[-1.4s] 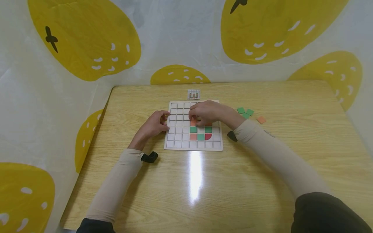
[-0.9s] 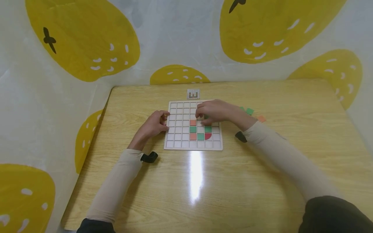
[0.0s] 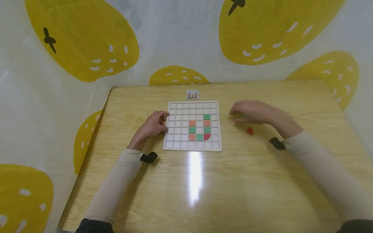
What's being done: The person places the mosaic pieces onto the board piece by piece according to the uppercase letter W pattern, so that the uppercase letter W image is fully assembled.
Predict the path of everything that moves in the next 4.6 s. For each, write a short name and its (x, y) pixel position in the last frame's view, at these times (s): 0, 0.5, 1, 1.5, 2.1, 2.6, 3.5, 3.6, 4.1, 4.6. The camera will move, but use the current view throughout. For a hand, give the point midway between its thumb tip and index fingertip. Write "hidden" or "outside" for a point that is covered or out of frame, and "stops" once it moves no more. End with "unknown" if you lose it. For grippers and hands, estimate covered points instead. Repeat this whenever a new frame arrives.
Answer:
right hand: (239, 120) (256, 120) (265, 122) (266, 123) (264, 123) (264, 122) (264, 123) (264, 123) (264, 121) (260, 117)

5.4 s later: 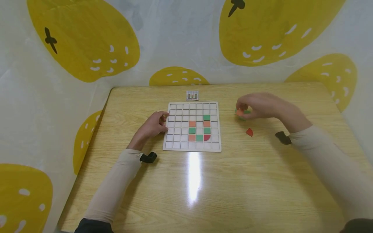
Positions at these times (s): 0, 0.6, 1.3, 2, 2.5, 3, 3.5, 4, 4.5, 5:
orange square tile: (240, 113) (228, 113) (214, 115) (200, 118) (192, 122) (186, 123) (181, 124) stops
right hand: (246, 114) (233, 114) (219, 115) (205, 119) (196, 123) (189, 124) (184, 124) (182, 125) (186, 124) (197, 122)

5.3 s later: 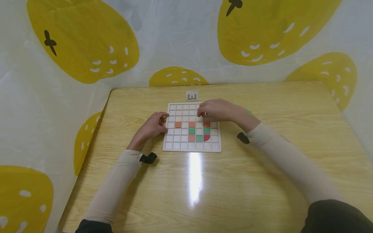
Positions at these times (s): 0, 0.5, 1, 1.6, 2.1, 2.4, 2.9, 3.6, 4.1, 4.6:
green square tile: (243, 117) (243, 117) (243, 117) (243, 117) (243, 117) (243, 117) (242, 118) (239, 119) (237, 118) (229, 116)
right hand: (206, 120) (224, 117) (238, 116) (247, 117) (250, 118) (250, 119) (249, 119) (246, 121) (244, 120) (234, 118)

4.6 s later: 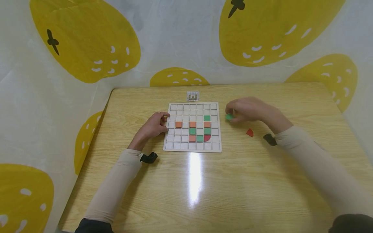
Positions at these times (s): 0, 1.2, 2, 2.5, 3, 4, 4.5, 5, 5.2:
green square tile: (230, 117) (204, 122) (191, 128) (187, 132) (185, 136) stops
right hand: (234, 119) (207, 124) (194, 129) (191, 134) (189, 137) (193, 137) (208, 132) (222, 127) (228, 126)

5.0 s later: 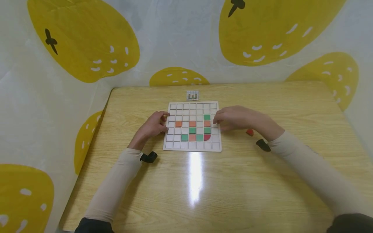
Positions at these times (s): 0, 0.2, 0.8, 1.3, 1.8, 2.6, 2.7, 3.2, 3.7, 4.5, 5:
red quarter-circle tile: (249, 132) (249, 132) (249, 132) (249, 132) (243, 133) (243, 132) (243, 132) (243, 132) (243, 132) (240, 130) (235, 127)
right hand: (222, 127) (228, 127) (245, 129) (254, 133) (250, 134) (250, 133) (249, 133) (250, 134) (250, 134) (247, 132) (241, 128)

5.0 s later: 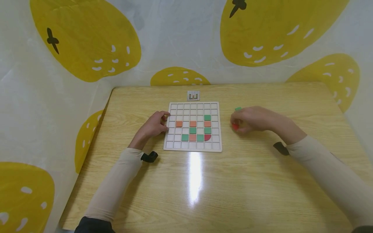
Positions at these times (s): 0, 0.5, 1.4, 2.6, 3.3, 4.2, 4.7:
red quarter-circle tile: (235, 127) (227, 125) (211, 125) (189, 131) (185, 132) (178, 137) (178, 138)
right hand: (242, 129) (233, 127) (216, 127) (193, 134) (188, 134) (182, 138) (182, 137)

